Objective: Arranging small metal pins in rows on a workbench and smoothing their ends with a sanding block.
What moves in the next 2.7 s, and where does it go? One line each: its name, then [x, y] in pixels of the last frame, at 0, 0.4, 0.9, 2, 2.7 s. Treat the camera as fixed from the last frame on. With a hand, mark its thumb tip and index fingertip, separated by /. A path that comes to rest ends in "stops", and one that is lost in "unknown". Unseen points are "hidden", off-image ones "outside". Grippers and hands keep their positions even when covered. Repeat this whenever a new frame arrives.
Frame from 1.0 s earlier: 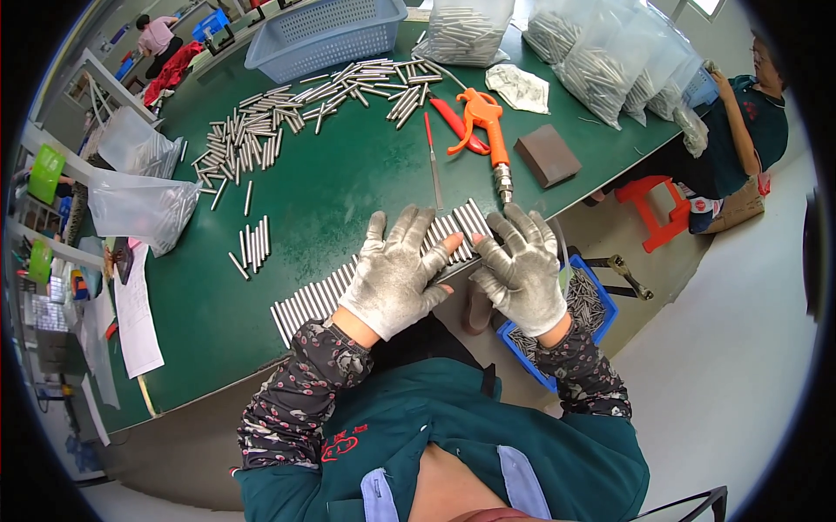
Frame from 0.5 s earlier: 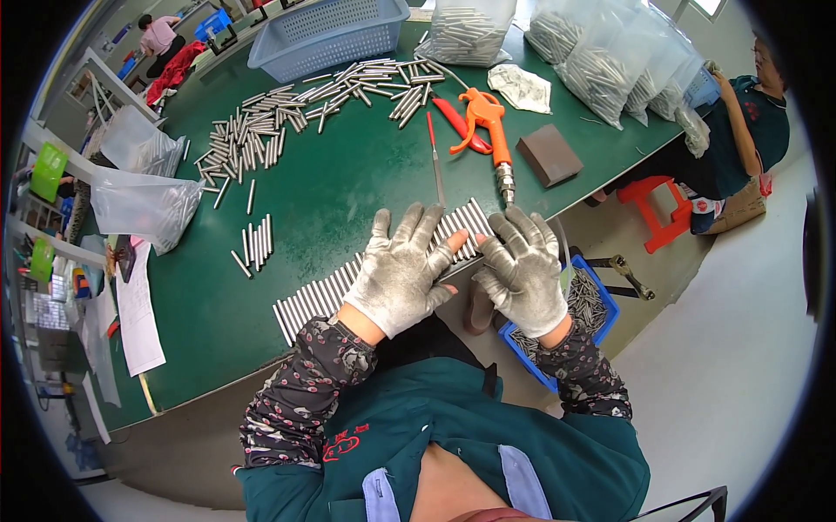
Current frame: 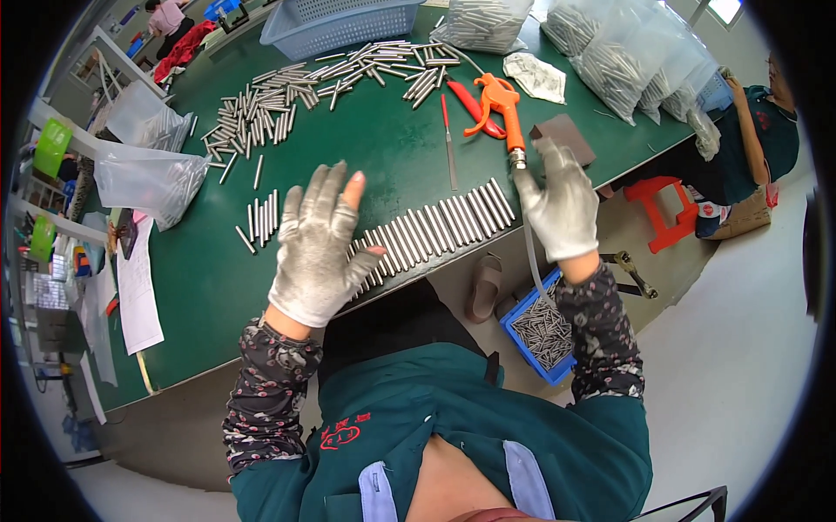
orange air blow gun: [502, 104] [497, 101] [540, 94] [588, 308] [560, 335]
row of metal pins: [411, 238] [392, 248] [374, 257] hidden [487, 220]
left hand: [385, 254]/[360, 173] [340, 260]/[312, 195] [316, 244]/[278, 178] [488, 217]/[522, 193] [473, 225]/[501, 199]
right hand: [518, 174]/[536, 148] [508, 142]/[520, 117] [547, 144]/[556, 109] [557, 341]/[555, 308] [536, 359]/[536, 346]

